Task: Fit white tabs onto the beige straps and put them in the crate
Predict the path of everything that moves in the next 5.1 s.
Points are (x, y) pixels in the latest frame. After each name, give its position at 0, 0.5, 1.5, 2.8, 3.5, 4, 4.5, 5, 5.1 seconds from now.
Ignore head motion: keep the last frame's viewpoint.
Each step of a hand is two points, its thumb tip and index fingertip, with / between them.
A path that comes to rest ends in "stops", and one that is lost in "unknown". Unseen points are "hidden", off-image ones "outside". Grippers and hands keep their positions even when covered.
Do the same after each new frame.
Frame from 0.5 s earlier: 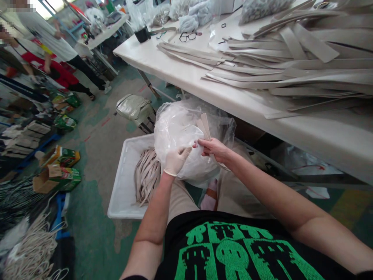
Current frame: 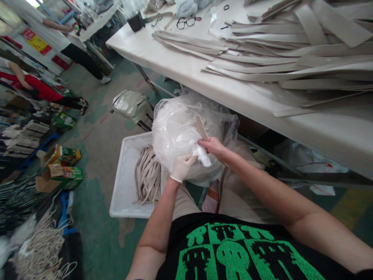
beige strap: (200, 131) (205, 131) (207, 172) (206, 175) (186, 200) (183, 197) (188, 201) (172, 203) (181, 204)
beige strap: (203, 128) (209, 129) (211, 169) (216, 165) (193, 195) (190, 193) (198, 191) (183, 196) (196, 189)
translucent white tab strip: (201, 154) (188, 165) (205, 193) (78, 230) (167, 196) (160, 200) (155, 206) stops
left hand: (197, 156)/(197, 163) (182, 167)/(186, 168) (213, 214)/(219, 211) (16, 243)/(26, 233) (164, 194)/(168, 191) (167, 194)/(168, 192) (172, 196)/(174, 195) (175, 203)/(179, 198) (171, 201)/(172, 198)
right hand: (195, 142)/(198, 146) (205, 137)/(204, 142) (200, 190)/(213, 194) (211, 182)/(215, 183) (194, 205)/(204, 209) (193, 201)/(204, 205) (190, 206)/(186, 194) (188, 206)/(181, 191) (189, 207)/(183, 189)

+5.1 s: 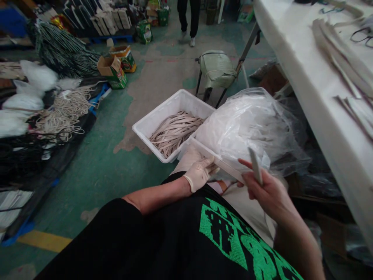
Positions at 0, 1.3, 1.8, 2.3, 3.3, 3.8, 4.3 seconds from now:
beige strap: (224, 166) hidden (252, 176) (245, 182) (215, 200) (216, 201) (246, 159)
beige strap: (256, 167) hidden (331, 206) (290, 223) (296, 193) (263, 150) (263, 157)
translucent white tab strip: (201, 149) hidden (217, 154) (218, 156) (198, 173) (206, 196) (237, 188)

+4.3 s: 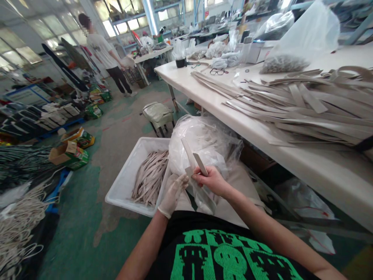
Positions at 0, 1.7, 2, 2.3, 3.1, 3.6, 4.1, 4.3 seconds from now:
beige strap: (195, 173) (205, 178) (178, 209) (101, 177) hidden hidden hidden hidden
beige strap: (201, 165) (237, 146) (228, 153) (232, 170) (244, 185) (248, 174) (209, 171) (204, 174)
translucent white tab strip: (203, 201) (187, 209) (172, 215) (94, 164) hidden hidden hidden hidden
translucent white tab strip: hidden hidden hidden hidden (223, 167) (227, 164) (200, 170) (196, 175)
left hand: (179, 179)/(189, 175) (197, 198)/(195, 202) (152, 203)/(160, 200) (105, 179)/(104, 166) (216, 170)/(221, 160) (207, 172)/(212, 170) (195, 181)/(195, 178) (204, 190)/(204, 189)
right hand: (191, 177)/(193, 179) (218, 153)/(223, 157) (214, 159)/(214, 161) (222, 173)/(218, 178) (235, 186)/(227, 191) (237, 176)/(227, 180) (202, 178)/(205, 183) (198, 181)/(201, 186)

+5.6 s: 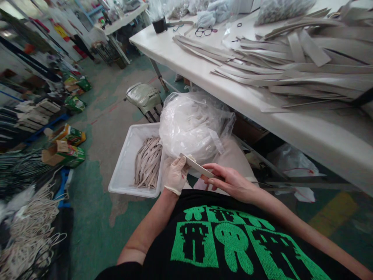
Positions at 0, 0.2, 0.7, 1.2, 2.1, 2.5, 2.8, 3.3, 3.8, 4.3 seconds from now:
beige strap: (199, 168) (184, 164) (148, 185) (162, 178) (175, 179) (186, 176) (181, 179) (201, 198) (189, 204) (198, 154)
translucent white tab strip: (183, 158) (165, 157) (113, 183) (137, 181) (151, 176) (157, 173) (161, 178) (178, 186) (182, 204) (196, 165)
left hand: (188, 158)/(189, 158) (183, 167)/(184, 163) (141, 185)/(147, 178) (150, 180)/(153, 172) (158, 175)/(162, 169) (163, 171)/(166, 170) (174, 174)/(181, 173) (148, 170)/(150, 166) (188, 173)/(194, 167) (202, 163)/(205, 162)
right hand: (206, 177)/(199, 170) (198, 175)/(188, 162) (166, 187)/(153, 173) (170, 178)/(161, 165) (184, 189)/(174, 177) (197, 184)/(186, 187) (181, 180)/(178, 183) (225, 179)/(223, 186) (195, 139)/(191, 149) (198, 147)/(192, 153)

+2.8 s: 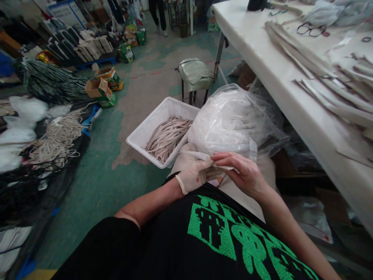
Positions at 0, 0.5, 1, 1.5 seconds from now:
beige strap: (219, 166) (221, 193) (212, 191) (253, 154)
translucent white tab strip: (195, 156) (193, 172) (206, 187) (245, 163)
left hand: (212, 159)/(216, 161) (174, 143)/(177, 140) (220, 165)/(224, 164) (249, 164)/(249, 165)
right hand: (224, 167)/(217, 168) (276, 192)/(266, 196) (261, 139)/(245, 146) (270, 147)/(251, 150)

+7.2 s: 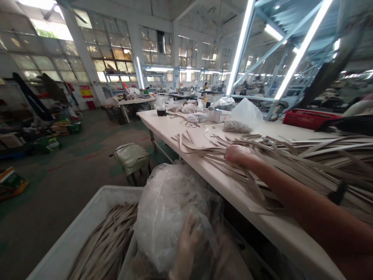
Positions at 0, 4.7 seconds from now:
bunch of beige straps: (216, 149) outside
left hand: (205, 198)/(212, 198) outside/(165, 257)
right hand: (226, 156)/(228, 157) outside

